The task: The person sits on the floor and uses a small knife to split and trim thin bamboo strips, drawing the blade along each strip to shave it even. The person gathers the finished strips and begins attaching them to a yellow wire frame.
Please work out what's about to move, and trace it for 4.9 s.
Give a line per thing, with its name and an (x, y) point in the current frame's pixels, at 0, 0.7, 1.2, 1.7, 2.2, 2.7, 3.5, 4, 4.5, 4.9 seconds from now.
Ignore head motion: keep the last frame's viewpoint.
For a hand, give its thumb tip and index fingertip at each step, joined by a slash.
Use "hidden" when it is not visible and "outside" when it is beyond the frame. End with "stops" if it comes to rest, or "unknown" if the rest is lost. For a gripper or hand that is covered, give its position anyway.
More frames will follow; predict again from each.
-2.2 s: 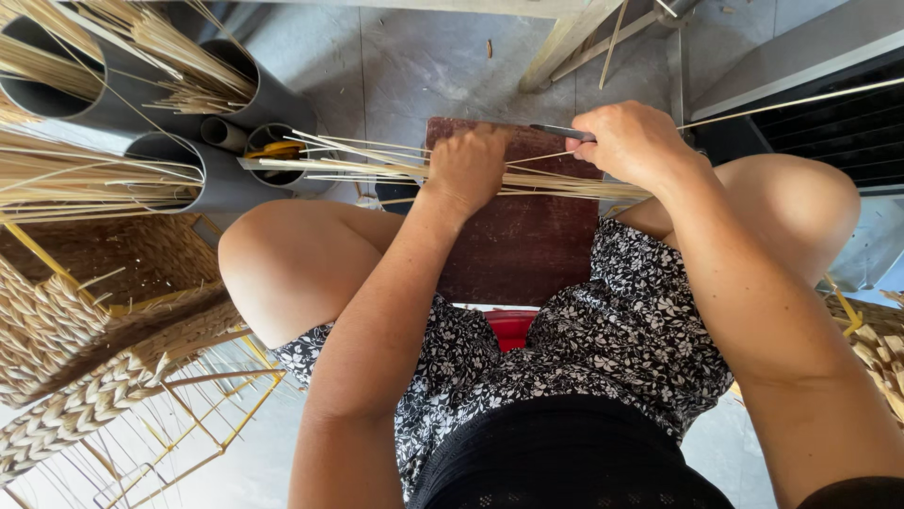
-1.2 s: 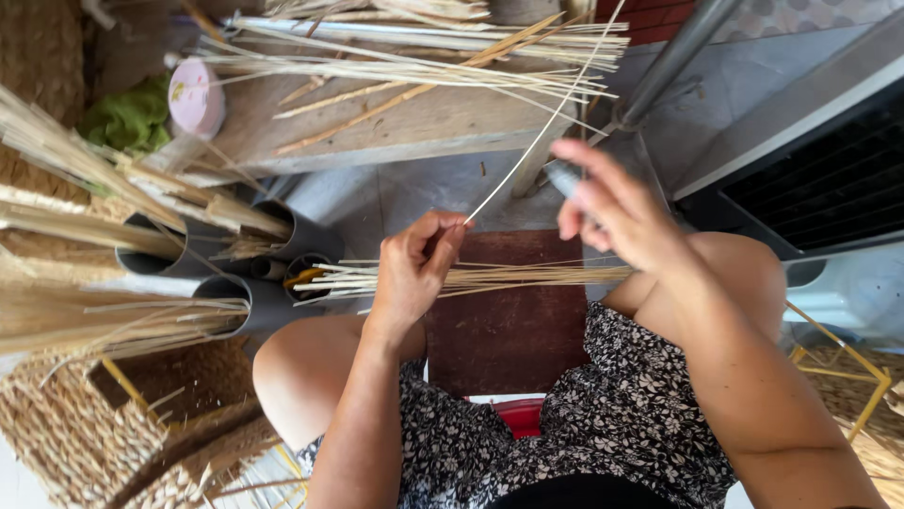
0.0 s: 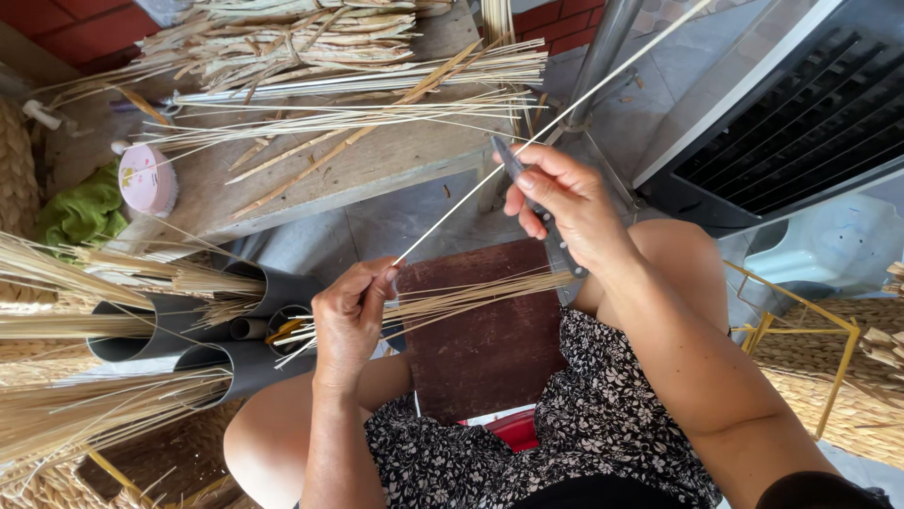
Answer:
small knife with dark handle: (537, 206) (623, 160) (650, 167) (512, 254) (577, 193) (665, 144) (540, 223) (637, 158) (613, 212) (536, 244)
thin bamboo strip: (497, 171) (467, 196) (430, 224) (504, 192) (505, 190) (467, 211) (548, 158) (492, 196) (513, 170) (551, 162)
left hand: (393, 269)/(398, 263) (354, 279)/(357, 267) (355, 275)/(362, 269) (447, 254)/(451, 242) (425, 261)/(430, 250) (406, 253)/(410, 249) (465, 241)/(470, 238) (427, 246)/(433, 244) (444, 237)/(447, 229) (486, 231)/(488, 228)
right hand: (530, 172)/(506, 156) (622, 120)/(606, 96) (675, 97)/(667, 78) (496, 237)/(474, 212) (570, 168)/(553, 146) (671, 111)/(659, 82) (526, 212)/(504, 189) (629, 126)/(612, 104) (598, 165)/(582, 129) (521, 224)/(495, 209)

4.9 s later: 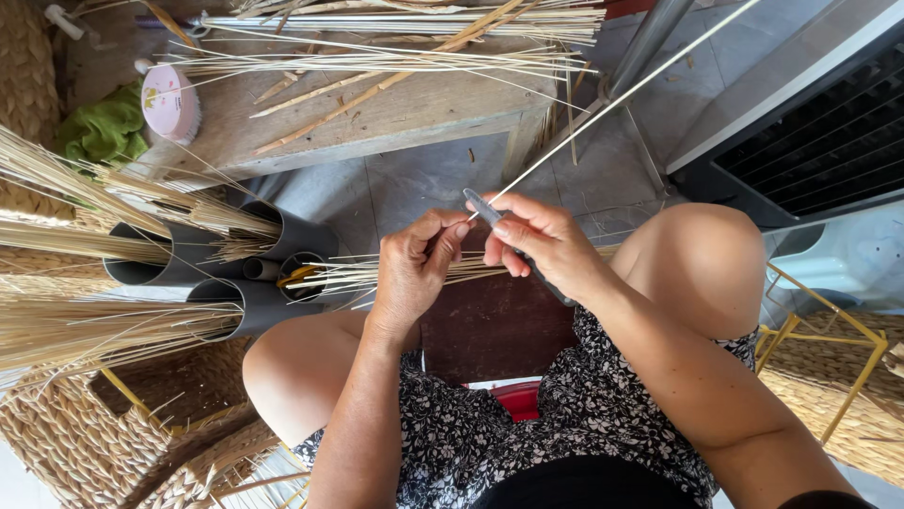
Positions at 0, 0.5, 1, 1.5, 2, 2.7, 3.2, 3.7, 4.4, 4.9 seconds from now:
small knife with dark handle: (517, 246) (584, 196) (710, 157) (515, 248) (602, 188) (621, 186) (541, 269) (596, 285) (712, 265) (811, 232)
thin bamboo strip: (544, 158) (524, 174) (462, 184) (562, 149) (501, 182) (323, 153) (432, 225) (559, 249) (523, 282) (420, 259)
left hand: (465, 225)/(467, 222) (432, 235)/(437, 231) (395, 230)/(399, 229) (464, 226)/(465, 220) (426, 230)/(429, 231) (336, 204)/(332, 195) (451, 226)/(450, 215) (521, 303)/(516, 290) (453, 315)/(456, 310) (403, 289)/(407, 278)
right hand: (503, 222)/(478, 201) (583, 162)/(563, 136) (755, 99)/(759, 61) (500, 228)/(479, 200) (595, 155)/(581, 126) (625, 170)/(612, 164) (529, 253)/(508, 212) (586, 261)/(568, 227) (720, 232)/(709, 190) (851, 184)/(857, 147)

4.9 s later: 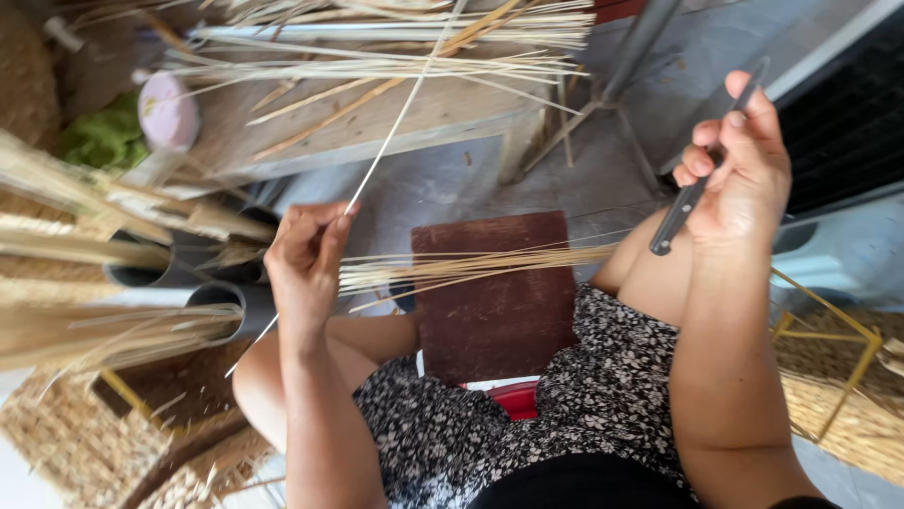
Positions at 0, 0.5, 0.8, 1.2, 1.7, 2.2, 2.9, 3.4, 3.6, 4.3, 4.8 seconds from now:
small knife with dark handle: (709, 158) (643, 220) (703, 196) (723, 201) (744, 252) (776, 287) (697, 402) (642, 452) (648, 452) (657, 467) (677, 450)
thin bamboo strip: (362, 188) (207, 85) (461, 191) (513, 276) (554, 283) (625, 323) (600, 327) (668, 329) (671, 333) (695, 324) (722, 312)
left hand: (347, 216)/(351, 205) (321, 97)/(312, 96) (411, 207)/(403, 209) (421, 329)/(425, 325) (443, 363)/(463, 362) (563, 358)/(564, 345) (532, 429)/(538, 404) (572, 438)/(580, 413) (572, 452)/(584, 428) (570, 471)/(581, 455) (554, 483)/(566, 470)
right hand: (733, 110)/(738, 78) (623, 190)/(600, 201) (693, 177)/(672, 142) (723, 173)/(701, 169) (753, 218)/(723, 215) (779, 272)/(764, 275) (682, 363)/(642, 307) (616, 435)/(566, 396) (629, 435)/(577, 401) (638, 448)/(580, 416) (663, 426)/(619, 392)

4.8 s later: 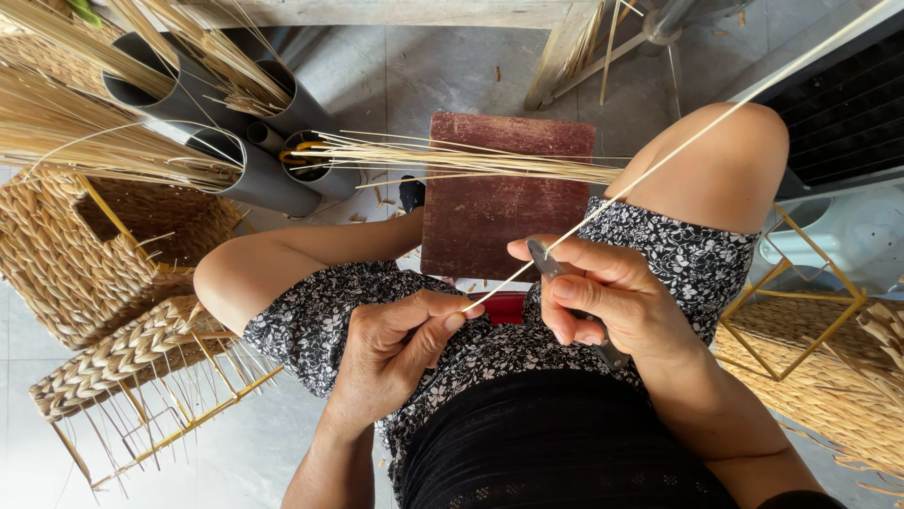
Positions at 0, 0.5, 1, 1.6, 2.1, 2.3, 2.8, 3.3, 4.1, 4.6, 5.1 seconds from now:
small knife with dark handle: (573, 303) (615, 276) (664, 248) (649, 250) (804, 165) (711, 188) (610, 243) (630, 239) (726, 198) (775, 172) (780, 139)
thin bamboo strip: (643, 178) (666, 169) (627, 191) (639, 179) (493, 155) (525, 166) (596, 184) (597, 197) (580, 215) (583, 209) (499, 115)
left hand: (460, 316)/(474, 309) (429, 327)/(444, 316) (358, 335)/(373, 313) (460, 293)/(469, 274) (368, 288)/(376, 268) (424, 269)/(435, 250) (472, 265)/(482, 256) (462, 285)/(470, 276) (438, 292)/(444, 279) (430, 285)/(435, 273) (398, 243)/(402, 228)
right hand: (567, 283)/(536, 246) (600, 250)/(563, 210) (640, 220)/(606, 175) (638, 220)/(609, 177) (854, 109)/(844, 58) (750, 144)/(729, 116) (606, 210)/(584, 188) (624, 210)/(604, 186) (736, 161)/(714, 130) (784, 129)/(769, 99) (822, 81)/(810, 47)

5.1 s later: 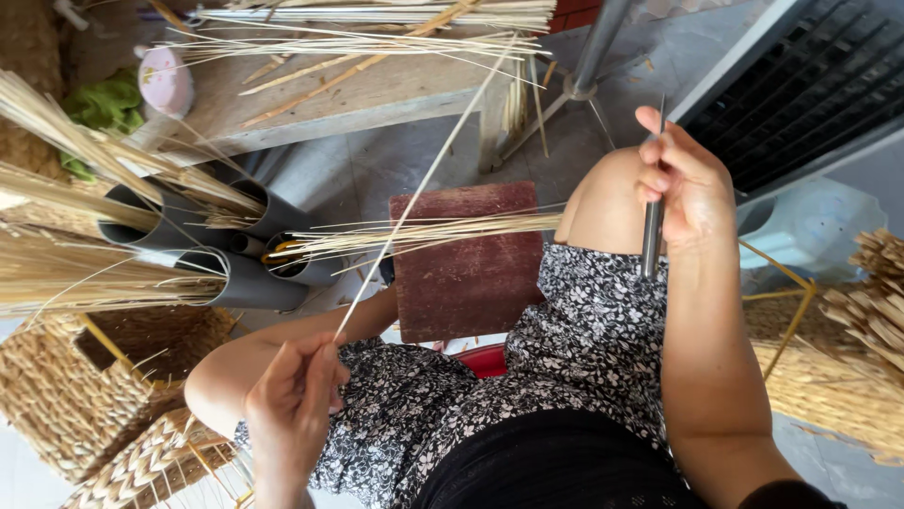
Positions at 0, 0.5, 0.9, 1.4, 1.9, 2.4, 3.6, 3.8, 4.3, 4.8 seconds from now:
small knife with dark handle: (655, 191) (559, 271) (499, 295) (547, 255) (562, 244) (566, 230) (503, 288) (513, 277) (535, 254) (510, 274)
thin bamboo strip: (401, 222) (74, 209) (384, 252) (446, 235) (499, 216) (509, 215) (531, 202) (524, 207) (515, 215) (506, 216)
left hand: (327, 353)/(331, 337) (159, 227)/(154, 211) (391, 255)/(395, 245) (360, 280)/(365, 266) (440, 315)/(455, 306) (415, 311)/(417, 305) (431, 310)/(429, 311) (427, 314)/(425, 313) (408, 326)/(409, 324) (454, 302)/(450, 279)
right hand: (668, 141)/(652, 116) (552, 233)/(525, 222) (488, 269)/(463, 223) (550, 219)/(529, 188) (571, 212)/(546, 182) (571, 199)/(550, 173) (491, 278)/(471, 264) (487, 268)/(469, 259) (518, 235)/(499, 223) (497, 264)/(476, 250)

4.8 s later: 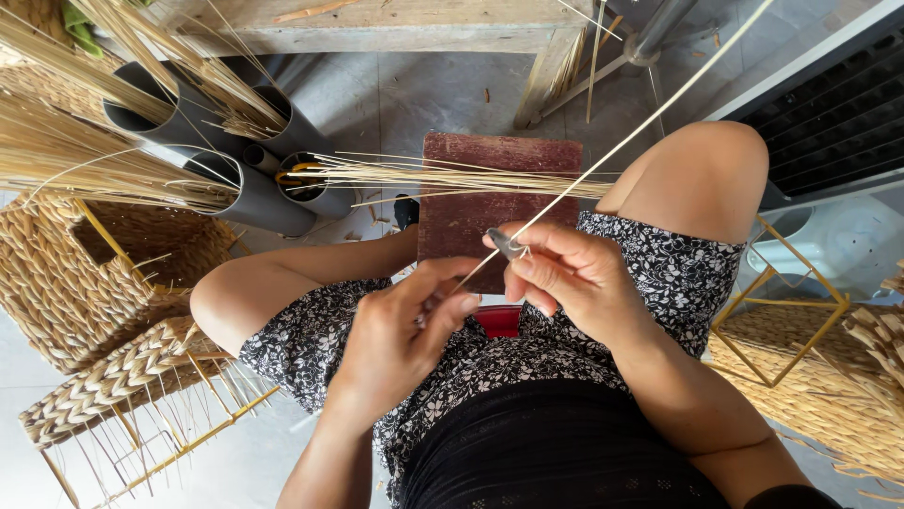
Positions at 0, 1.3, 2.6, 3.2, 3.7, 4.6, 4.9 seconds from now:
small knife with dark handle: (540, 276) (547, 264) (618, 218) (699, 149) (705, 111) (737, 59) (748, 53)
thin bamboo strip: (551, 205) (549, 196) (503, 241) (447, 224) (460, 207) (490, 126) (485, 122)
left hand: (468, 301)/(468, 271) (483, 270)/(486, 252) (428, 303)/(429, 298) (380, 304)/(382, 304) (402, 287)/(404, 287) (437, 204)/(441, 205) (434, 199)/(438, 200)
right hand: (526, 261)/(503, 239) (532, 248)/(510, 219) (620, 179)/(599, 154) (725, 89)/(725, 46) (706, 82)/(723, 15) (708, 39)/(713, 3) (715, 39)/(710, 32)

